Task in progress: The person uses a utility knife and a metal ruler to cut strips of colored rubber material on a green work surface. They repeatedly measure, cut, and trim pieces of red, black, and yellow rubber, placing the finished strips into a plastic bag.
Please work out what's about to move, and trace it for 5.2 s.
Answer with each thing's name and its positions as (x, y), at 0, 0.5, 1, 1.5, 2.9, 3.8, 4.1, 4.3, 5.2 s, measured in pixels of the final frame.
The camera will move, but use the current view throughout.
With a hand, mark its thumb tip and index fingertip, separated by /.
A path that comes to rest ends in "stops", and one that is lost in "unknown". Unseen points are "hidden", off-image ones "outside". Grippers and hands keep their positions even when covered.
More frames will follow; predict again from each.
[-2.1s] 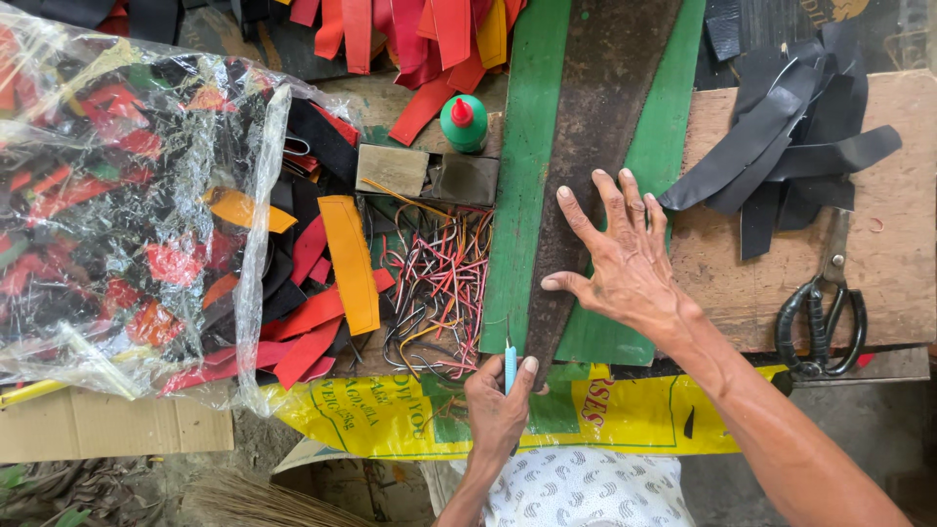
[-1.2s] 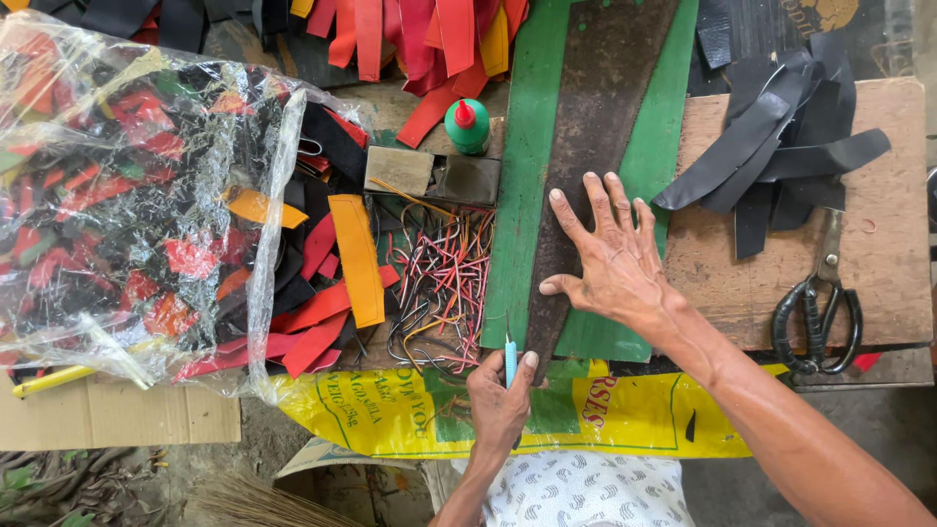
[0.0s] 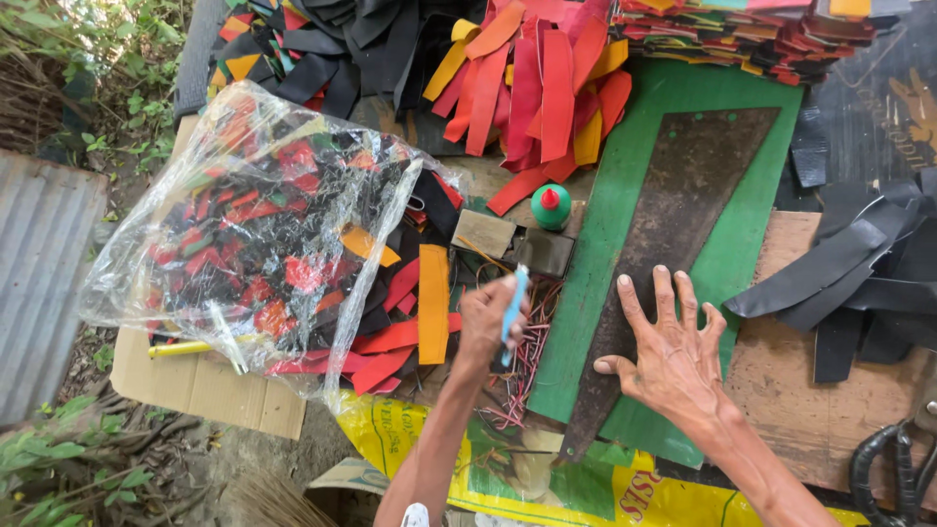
light blue utility knife: (514, 310) (500, 302) (528, 288) (518, 277) (610, 298) (610, 295) (609, 297) (608, 302) (587, 390)
left hand: (517, 282)/(532, 296) (508, 286)/(519, 301) (519, 288)/(515, 280) (520, 290)/(514, 290) (613, 300)/(618, 294) (610, 296)/(612, 291) (609, 304)/(610, 301) (608, 307)/(609, 306) (583, 398)/(587, 391)

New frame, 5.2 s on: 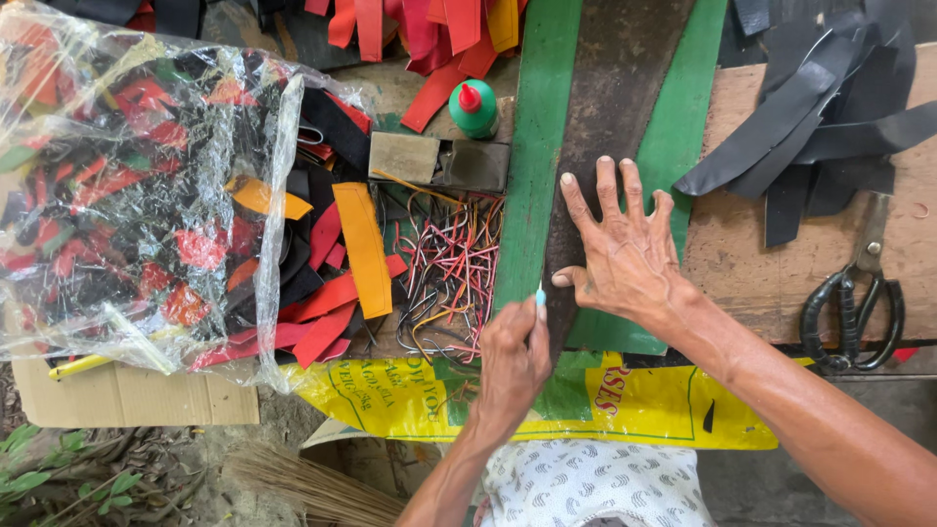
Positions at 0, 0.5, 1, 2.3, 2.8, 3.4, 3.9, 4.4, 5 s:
light blue utility knife: (540, 303) (520, 337) (551, 196) (542, 263) (532, 350) (548, 200) (547, 199) (549, 204) (536, 283)
left hand: (538, 313)/(541, 304) (523, 341)/(527, 323) (552, 201)/(550, 192) (542, 268)/(546, 264) (527, 357)/(532, 341) (549, 204)/(550, 194) (551, 202)/(551, 196) (550, 212)/(552, 212) (536, 291)/(540, 282)

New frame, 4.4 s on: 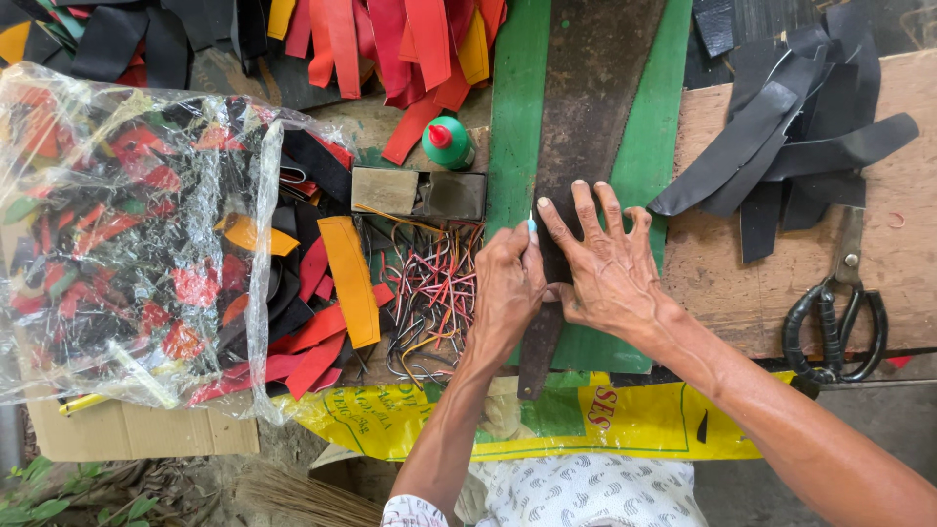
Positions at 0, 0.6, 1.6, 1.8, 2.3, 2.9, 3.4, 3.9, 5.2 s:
light blue utility knife: (531, 230) (523, 307) (530, 225) (531, 223) (532, 220) (530, 227) (526, 294) (508, 359) (526, 328)
left hand: (533, 238)/(535, 238) (522, 316)/(527, 306) (536, 233)/(540, 222) (536, 228)/(540, 222) (532, 224)/(533, 214) (530, 238)/(532, 236) (528, 303)/(530, 301) (506, 369)/(506, 354) (557, 345)/(546, 303)
right hand: (559, 298)/(544, 204) (549, 296)/(542, 203) (558, 294)/(551, 202) (556, 294)/(550, 202) (554, 294)/(549, 201) (554, 293)/(546, 201) (552, 289)/(547, 196) (545, 288)/(545, 198) (580, 321)/(577, 275)

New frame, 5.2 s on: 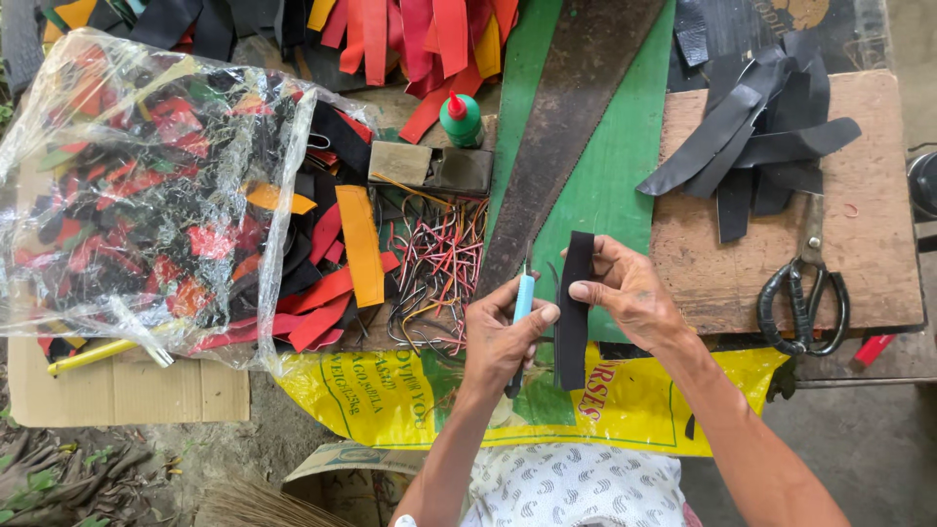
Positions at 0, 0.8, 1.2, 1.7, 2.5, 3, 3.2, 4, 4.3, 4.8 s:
light blue utility knife: (523, 303) (547, 239) stops
black-handled scissors: (808, 269) (808, 269) (813, 264) (809, 370) (586, 383) (588, 381) (588, 380) (610, 375) (747, 322) (827, 283)
black rubber strip: (574, 310) (566, 270) (551, 282) (554, 267) (555, 277) (559, 278) (559, 278) (586, 318) (550, 315) (593, 300)
left hand: (553, 309)/(542, 278) (564, 275)/(556, 236) (544, 282)/(515, 233) (547, 280)/(541, 238) (550, 296)/(544, 244) (553, 299)/(545, 245) (555, 300)/(546, 245) (580, 339)/(577, 285) (544, 309)/(544, 285) (573, 285)/(562, 260)
right hand: (573, 292)/(570, 255) (593, 323)/(602, 307) (786, 323)/(821, 305) (787, 443)/(772, 403) (562, 410)/(573, 406) (573, 409)/(579, 409) (570, 402)/(583, 413) (578, 380)/(583, 384) (696, 347)/(719, 358) (794, 314)/(837, 298)

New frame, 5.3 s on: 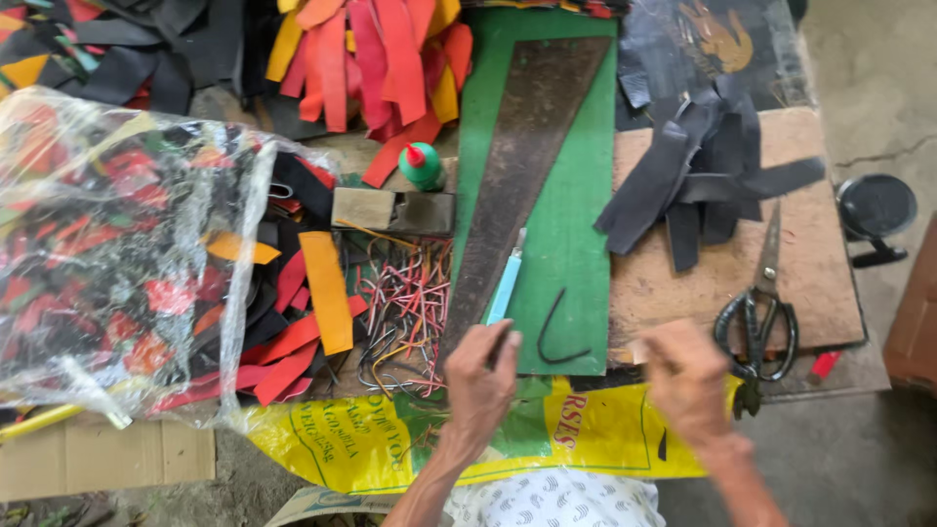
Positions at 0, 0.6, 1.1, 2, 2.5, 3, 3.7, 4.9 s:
light blue utility knife: (507, 283) (507, 283) (507, 283) (442, 350) (424, 320) (413, 328) stops
black-handled scissors: (761, 299) (761, 299) (761, 299) (761, 299) (761, 299) (752, 309) (655, 429) (607, 438)
wide yellow rubber strip: (326, 291) (320, 277) (531, 331) (560, 307) (554, 308) (532, 327) (555, 342) (580, 411)
thin black rubber offcut: (545, 344) (459, 417) (381, 453) stops
left hand: (517, 337)/(510, 321) (329, 298)/(302, 289) (517, 330)/(511, 315) (460, 359)/(434, 345) (424, 345)/(406, 320) (514, 319)/(492, 283) (555, 330)/(549, 301) (582, 396)/(587, 367)
right hand: (637, 345)/(641, 335) (493, 419)/(493, 415) (536, 357)/(550, 308) (560, 360)/(582, 297) (550, 327)/(566, 291) (731, 336)/(757, 320) (620, 452)/(635, 460) (582, 438)/(579, 446)

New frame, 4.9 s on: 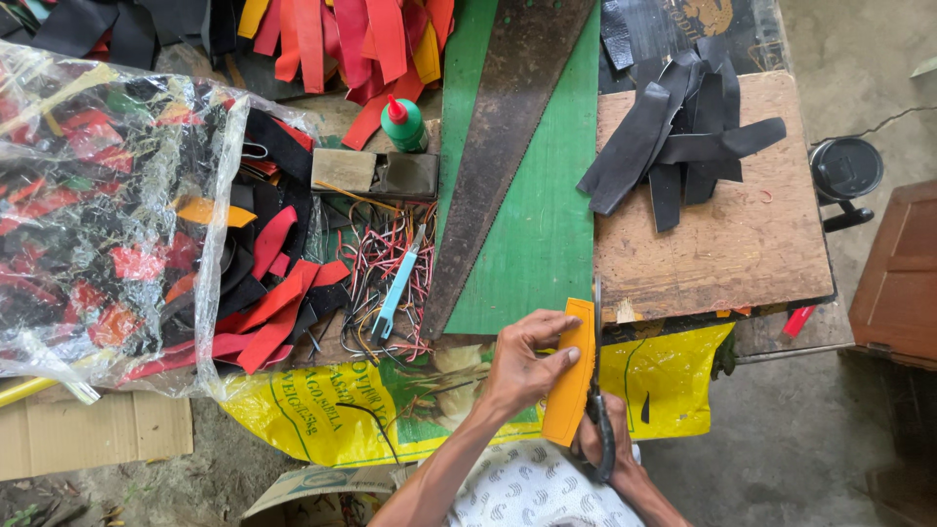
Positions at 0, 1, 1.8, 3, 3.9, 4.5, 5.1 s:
light blue utility knife: (398, 285) (398, 285) (398, 285) (408, 270) (379, 294) (423, 316) (434, 350)
rusty tapered saw blade (ruler): (495, 139) (495, 139) (495, 139) (495, 139) (495, 139) (495, 139) (514, 163)
black-handled scissors: (597, 392) (734, 264) (703, 263) stops
wide yellow rubber strip: (571, 372) (323, 24) stops
tapered yellow rubber strip: (215, 212) (215, 212) (219, 229) (553, 260) (534, 242) (534, 250) hidden
left hand: (573, 352)/(577, 324) (300, 266)/(296, 255) (222, 256)/(212, 228) (447, 304)/(425, 270) (384, 312)/(369, 285) (437, 321)/(416, 305) (462, 338)/(468, 330)
right hand: (573, 396)/(570, 404) (702, 289)/(754, 282) (610, 289)/(614, 284) (557, 312)/(577, 258) (534, 297)/(545, 281) (537, 307)/(533, 275) (504, 302)/(501, 279)

